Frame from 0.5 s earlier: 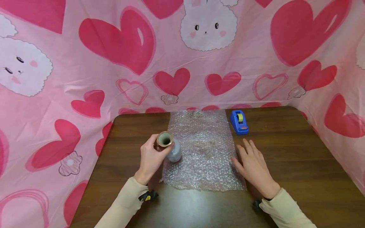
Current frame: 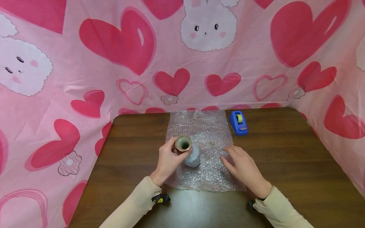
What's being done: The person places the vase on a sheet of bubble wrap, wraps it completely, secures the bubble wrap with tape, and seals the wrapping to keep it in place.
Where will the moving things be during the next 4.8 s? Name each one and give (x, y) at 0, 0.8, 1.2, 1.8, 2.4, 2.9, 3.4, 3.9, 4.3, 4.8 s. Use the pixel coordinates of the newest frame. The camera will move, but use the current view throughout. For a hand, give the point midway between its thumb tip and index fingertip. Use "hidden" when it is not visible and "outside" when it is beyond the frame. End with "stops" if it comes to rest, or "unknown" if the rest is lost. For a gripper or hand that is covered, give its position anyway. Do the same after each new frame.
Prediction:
gray ceramic vase: (189, 153) (201, 158) (202, 159) (200, 168) (199, 171) (199, 172) (199, 170) (200, 169) stops
left hand: (188, 147) (196, 148) (192, 151) (195, 162) (200, 171) (201, 175) (200, 173) (200, 170) (202, 174) (203, 175)
right hand: (223, 156) (207, 164) (211, 164) (208, 172) (206, 174) (203, 174) (209, 181) (210, 192) (210, 190) (209, 185)

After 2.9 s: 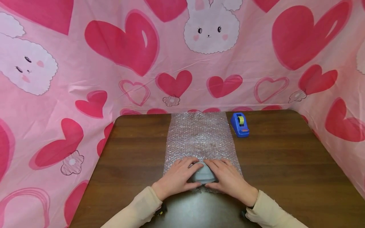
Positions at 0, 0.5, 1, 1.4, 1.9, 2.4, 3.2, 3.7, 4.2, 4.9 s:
gray ceramic vase: (201, 173) (201, 171) (202, 170) (202, 169) (203, 168) (203, 166) (202, 166) (202, 169) (203, 167) (205, 166)
left hand: (203, 176) (201, 174) (202, 171) (204, 175) (204, 176) (205, 170) (206, 168) (206, 171) stops
right hand: (205, 175) (211, 182) (211, 194) (211, 191) (211, 186) (211, 182) (204, 182) (205, 171) (203, 169) (202, 167)

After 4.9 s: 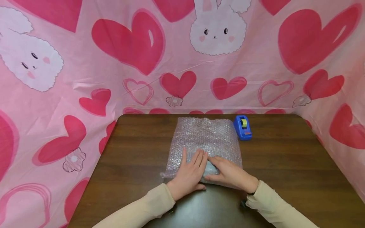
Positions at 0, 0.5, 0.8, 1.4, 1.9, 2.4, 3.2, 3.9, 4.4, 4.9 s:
right hand: (204, 168) (205, 170) (207, 171) (209, 173) (210, 172) (209, 170) (210, 174) (210, 170) stops

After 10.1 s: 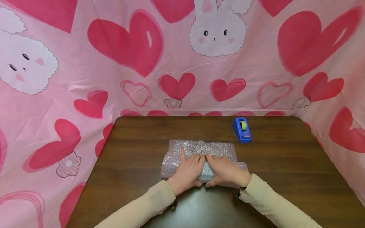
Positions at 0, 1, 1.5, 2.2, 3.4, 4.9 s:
left hand: (203, 174) (204, 173) (203, 175) (204, 170) (204, 171) (202, 166)
right hand: (205, 175) (205, 175) (205, 176) (204, 173) (206, 174) (207, 164)

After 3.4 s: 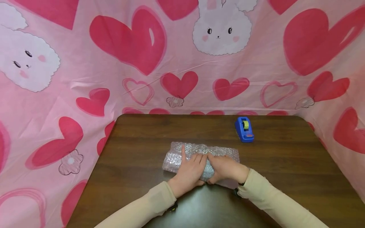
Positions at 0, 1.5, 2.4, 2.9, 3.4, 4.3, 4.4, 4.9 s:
right hand: (208, 173) (209, 164) (209, 168) (210, 165) (207, 169) stops

